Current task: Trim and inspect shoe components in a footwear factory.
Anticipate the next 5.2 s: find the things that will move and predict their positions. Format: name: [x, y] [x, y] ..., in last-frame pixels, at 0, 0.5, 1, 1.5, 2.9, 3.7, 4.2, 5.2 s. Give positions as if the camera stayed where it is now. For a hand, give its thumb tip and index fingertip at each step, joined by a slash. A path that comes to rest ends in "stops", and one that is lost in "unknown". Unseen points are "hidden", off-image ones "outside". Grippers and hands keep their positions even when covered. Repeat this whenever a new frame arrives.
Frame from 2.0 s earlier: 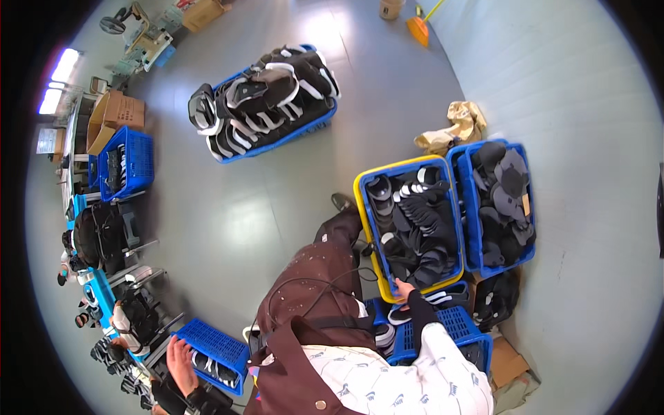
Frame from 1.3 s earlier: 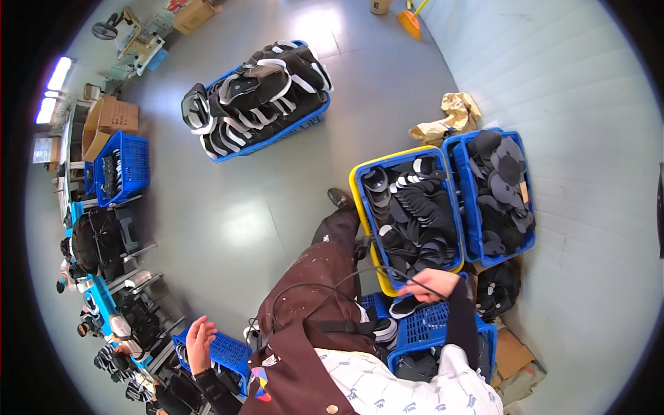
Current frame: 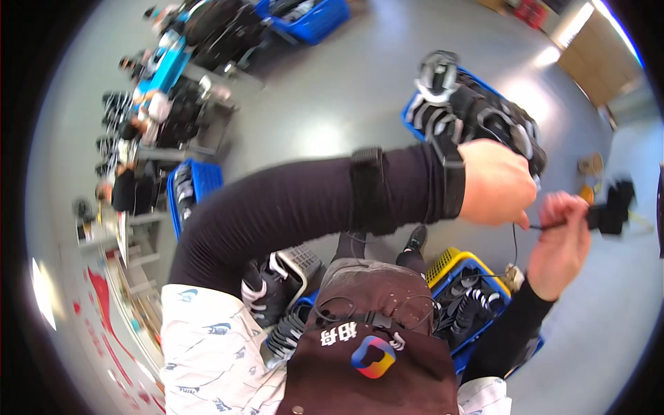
left hand: [509, 222]/[498, 198] [183, 174]/[183, 181] [255, 233]/[258, 216] [240, 78]/[231, 52] outside outside outside outside
right hand: [584, 205]/[565, 194] [333, 192]/[330, 205] [303, 178]/[305, 181] [290, 53]/[291, 68] outside outside unknown

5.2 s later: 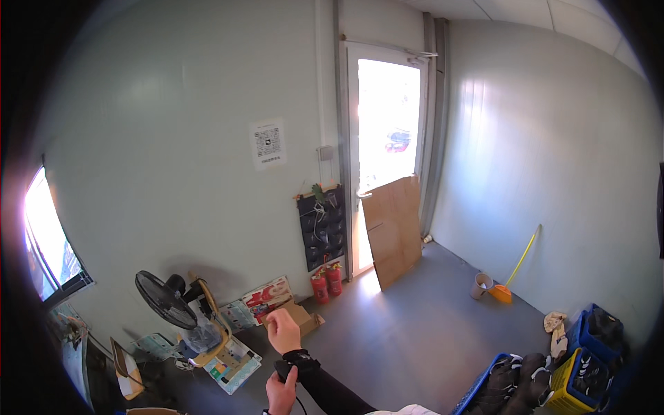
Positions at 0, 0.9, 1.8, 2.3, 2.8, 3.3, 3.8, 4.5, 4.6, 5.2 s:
left hand: [294, 370]/[293, 374] [162, 396]/[162, 392] outside outside [140, 410]/outside [131, 391]/[135, 401] [108, 390]/[111, 397] unknown
right hand: [275, 316]/[272, 315] [198, 336]/[194, 336] [96, 359]/[102, 370] unknown

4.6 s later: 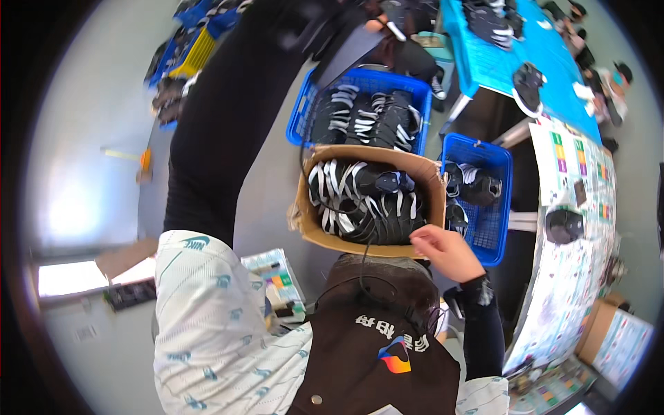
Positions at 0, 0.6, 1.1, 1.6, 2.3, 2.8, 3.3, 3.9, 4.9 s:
left hand: outside [451, 268]/[456, 251] [436, 323]/[431, 314] [304, 288]/[294, 266] [155, 249]/[159, 219] [420, 313]/[423, 299] [432, 62]/[418, 43] [470, 149]/[468, 122] [419, 374]/[412, 376]
right hand: [417, 240]/[416, 237] [471, 308]/[462, 306] [484, 280]/[480, 279] [486, 268]/[476, 271] [476, 261]/[466, 260] [486, 245]/[482, 238] [470, 242]/[461, 185] [509, 298]/[529, 216] [502, 354]/[510, 338]

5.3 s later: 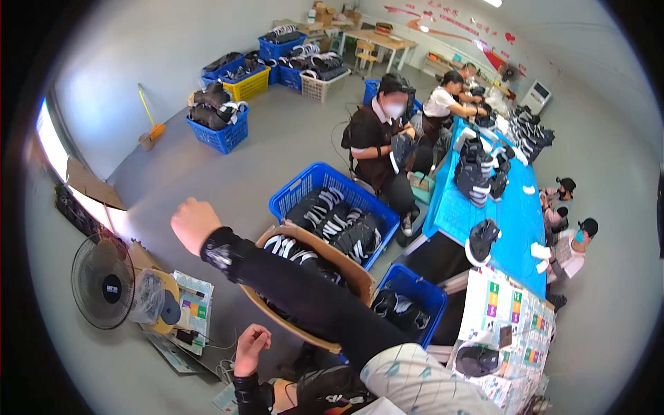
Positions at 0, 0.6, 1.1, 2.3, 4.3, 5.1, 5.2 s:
left hand: [263, 334]/[267, 335] [322, 319]/[318, 318] [430, 372]/[426, 363] [332, 318]/[325, 321] [313, 320]/[323, 309] [302, 318]/[298, 320] [296, 316]/[294, 320]
right hand: [189, 237]/[185, 221] [370, 329]/[373, 323] [434, 365]/[437, 357] [518, 361]/[501, 323] [384, 387]/[342, 364] [397, 269]/[396, 304] [382, 296]/[384, 316]

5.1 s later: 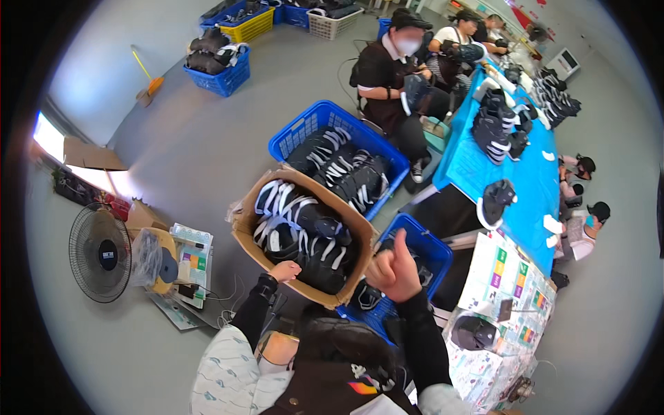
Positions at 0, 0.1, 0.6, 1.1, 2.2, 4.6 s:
stack of black shoe uppers with white edges: [301, 212] [301, 212] [301, 212] [301, 212] [301, 212] [291, 229]
left hand: [293, 273]/[288, 276] [288, 270]/[286, 274] [299, 220]/[293, 214] [290, 234]/[285, 227] [284, 284]/[284, 286] [229, 248]/[229, 232]
right hand: [389, 232]/[385, 275] [374, 257]/[374, 281] [375, 313]/[380, 311] [429, 229]/[448, 203] [479, 300]/[477, 288] [331, 224]/[335, 222]

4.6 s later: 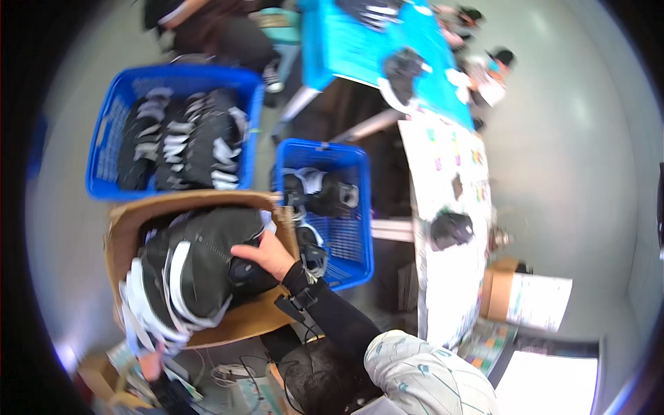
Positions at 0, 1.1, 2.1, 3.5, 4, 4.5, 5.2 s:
stack of black shoe uppers with white edges: [197, 272] [518, 221] [504, 225] [538, 250] stops
single black shoe upper: [451, 229] [451, 229] [485, 244] [553, 290] stops
left hand: [162, 334]/[146, 319] [484, 233]/[478, 229] [463, 260]/[464, 249] [480, 267]/[474, 252] [469, 288]/[459, 271] [480, 295]/[473, 277] [498, 297]/[496, 276]
right hand: [243, 244]/[243, 230] [544, 219]/[544, 218] [517, 214]/[527, 209] [578, 319]/[571, 322] [566, 370]/[561, 371] [581, 339]/[568, 345] [628, 263]/[635, 215]

